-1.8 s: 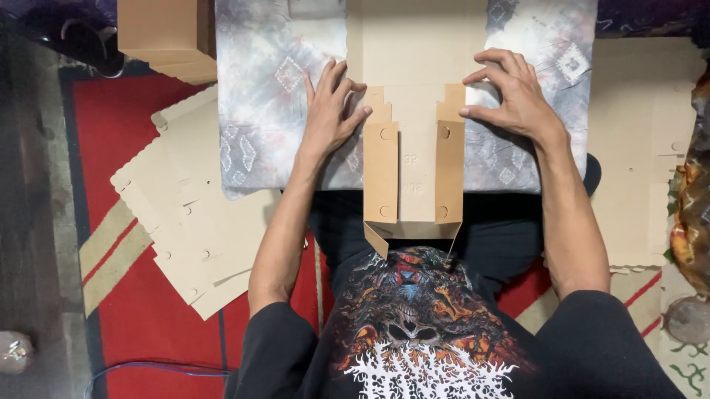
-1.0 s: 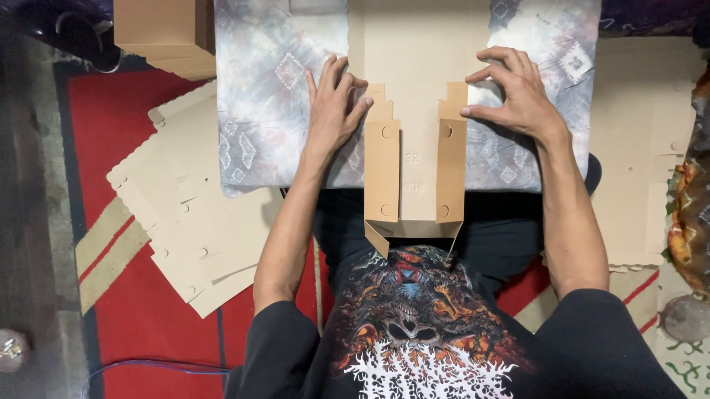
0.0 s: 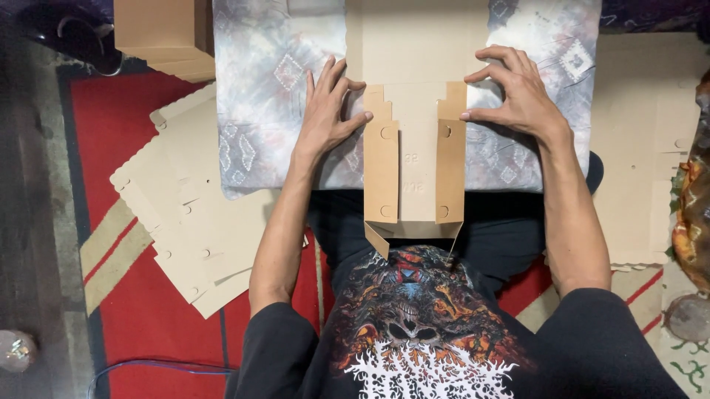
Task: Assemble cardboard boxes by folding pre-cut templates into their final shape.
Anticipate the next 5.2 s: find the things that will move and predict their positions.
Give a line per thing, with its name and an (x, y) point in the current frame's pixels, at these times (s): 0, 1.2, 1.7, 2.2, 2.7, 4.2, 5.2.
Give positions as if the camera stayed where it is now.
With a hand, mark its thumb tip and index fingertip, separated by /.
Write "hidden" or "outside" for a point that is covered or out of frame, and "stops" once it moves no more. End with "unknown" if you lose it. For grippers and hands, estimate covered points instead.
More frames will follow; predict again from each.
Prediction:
left hand: (372, 114)/(363, 91) (360, 81)/(358, 82) (373, 113)/(365, 87) (368, 80)/(361, 82) (364, 82)/(360, 86) (373, 96)/(364, 87) (370, 83)/(362, 87)
right hand: (463, 119)/(467, 85) (460, 80)/(469, 75) (466, 116)/(469, 81) (464, 75)/(471, 74) (464, 82)/(470, 78) (465, 93)/(470, 79) (467, 80)/(473, 77)

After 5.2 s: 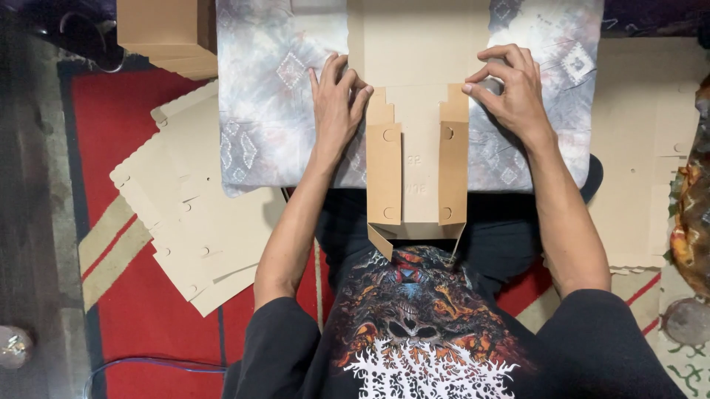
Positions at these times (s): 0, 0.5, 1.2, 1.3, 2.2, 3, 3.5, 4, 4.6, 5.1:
left hand: (369, 88)/(361, 92) (374, 120)/(365, 92) (373, 101)/(362, 90) (379, 118)/(364, 94) (378, 114)/(362, 94) (380, 119)/(363, 95) (371, 89)/(363, 89) (371, 92)/(364, 91) (382, 115)/(366, 92) (372, 88)/(365, 88)
right hand: (464, 87)/(470, 84) (465, 120)/(467, 85) (463, 113)/(468, 83) (464, 121)/(468, 86) (465, 114)/(468, 84) (465, 119)/(468, 84) (466, 87)/(472, 84) (464, 93)/(470, 83) (469, 119)/(470, 84) (466, 85)/(473, 83)

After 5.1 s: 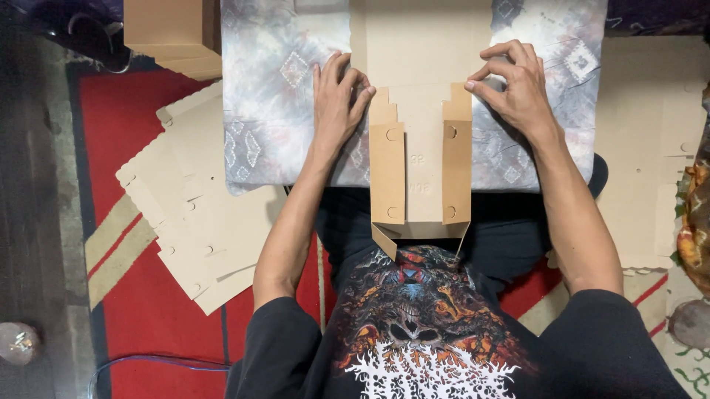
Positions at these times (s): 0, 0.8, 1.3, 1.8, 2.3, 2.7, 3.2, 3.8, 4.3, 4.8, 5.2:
left hand: (372, 87)/(365, 87) (371, 86)/(364, 86) (377, 112)/(367, 93) (373, 94)/(367, 90) (375, 92)/(367, 93) (380, 113)/(370, 92) (377, 87)/(367, 90) (374, 86)/(368, 85) (382, 120)/(373, 88) (376, 89)/(369, 85) (379, 97)/(370, 84)
right hand: (467, 85)/(474, 83) (467, 82)/(473, 82) (468, 118)/(471, 85) (470, 94)/(474, 84) (470, 84)/(475, 83) (470, 112)/(473, 83) (464, 82)/(474, 81) (466, 82)/(476, 81) (473, 119)/(474, 83) (467, 88)/(475, 79) (467, 99)/(475, 76)

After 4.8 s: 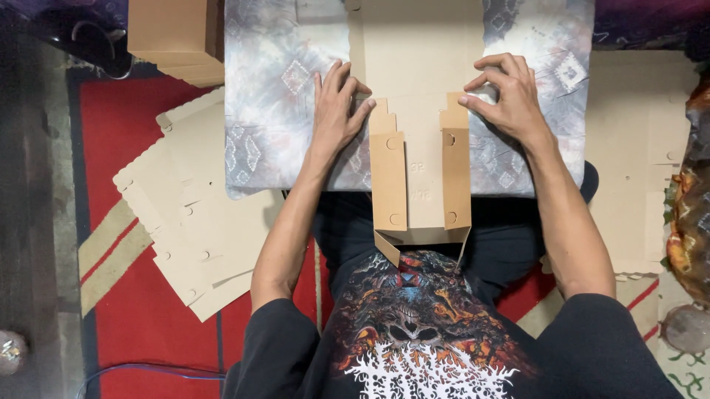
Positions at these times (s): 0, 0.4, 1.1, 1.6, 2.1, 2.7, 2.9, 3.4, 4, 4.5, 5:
brown cardboard box template: (419, 122) (420, 120) (418, 110) (416, 81) (415, 91) (416, 96) (416, 102) (418, 110) (421, 110) (425, 112) (420, 106)
left hand: (373, 100)/(366, 96) (376, 107)/(367, 95) (362, 76)/(358, 67) (372, 49)/(335, 12) (385, 125)/(388, 102) (384, 149)/(387, 137) (385, 151)/(386, 138) (414, 209)/(402, 164) (385, 173)/(383, 143) (376, 157)/(360, 150) (397, 132)/(399, 94)
right hand: (460, 99)/(468, 92) (461, 110)/(468, 89) (477, 64)/(484, 54) (475, 54)/(498, 16) (457, 115)/(455, 105) (460, 152)/(453, 147) (456, 155)/(452, 147) (434, 199)/(445, 162) (474, 155)/(474, 141) (475, 152)/(490, 141) (455, 122)/(455, 90)

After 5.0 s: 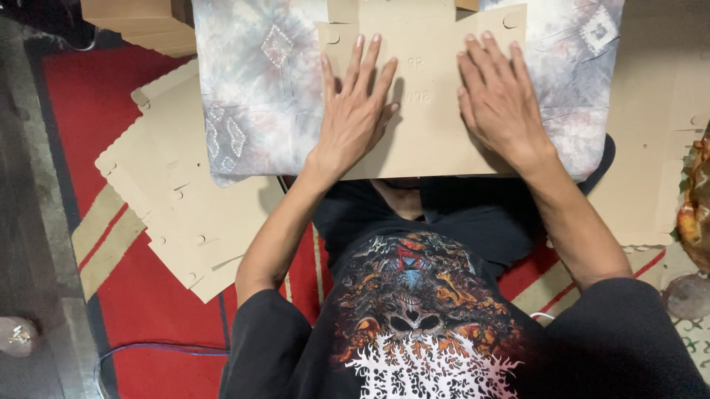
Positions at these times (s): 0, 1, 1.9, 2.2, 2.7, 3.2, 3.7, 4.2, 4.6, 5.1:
brown cardboard box template: (419, 73) (426, 73) (424, 63) (428, 63) (432, 53) (424, 47) stops
left hand: (394, 103)/(395, 59) (396, 187)/(411, 133) (386, 114)/(391, 85) (400, 131)/(407, 105) (423, 137)/(411, 91) (440, 154)/(424, 107) (396, 143)/(376, 104) (396, 142)/(375, 104) (482, 150)/(461, 100) (394, 143)/(378, 107)
right hand: (459, 91)/(460, 52) (437, 186)/(432, 139) (451, 113)/(460, 90) (447, 118)/(450, 100) (446, 144)/(467, 104) (452, 136)/(463, 94) (412, 136)/(427, 96) (466, 135)/(487, 98) (470, 133)/(489, 97) (448, 137)/(480, 98)

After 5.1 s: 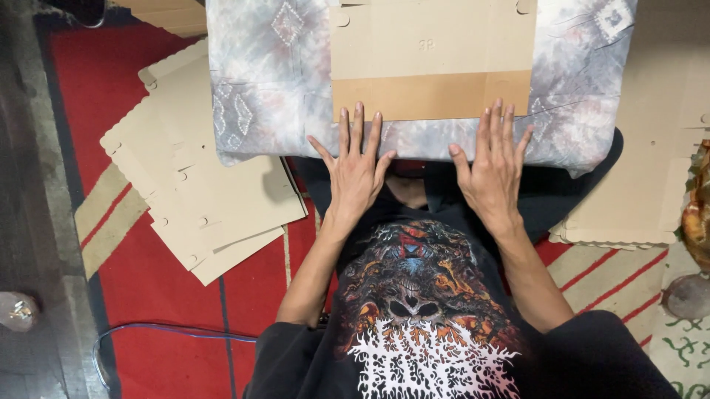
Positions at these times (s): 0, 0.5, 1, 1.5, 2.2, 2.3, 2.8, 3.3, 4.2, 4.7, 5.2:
brown cardboard box template: (433, 53) (428, 57) (431, 71) (426, 76) (429, 70) (431, 66) (425, 68) (423, 71) stops
left hand: (395, 151)/(380, 114) (387, 146)/(378, 112) (458, 159)/(464, 125) (389, 141)/(374, 108) (421, 143)/(412, 112) (453, 145)/(451, 114) (391, 143)/(377, 110) (380, 142)/(376, 113) (405, 156)/(394, 116) (376, 145)/(365, 117) (441, 143)/(440, 112)
right hand: (449, 146)/(483, 108) (422, 148)/(431, 110) (465, 148)/(492, 116) (430, 147)/(449, 110) (459, 145)/(488, 111) (463, 144)/(491, 111) (455, 145)/(482, 108) (414, 153)/(425, 115) (467, 147)/(488, 114) (379, 156)/(380, 123) (474, 143)/(492, 111)

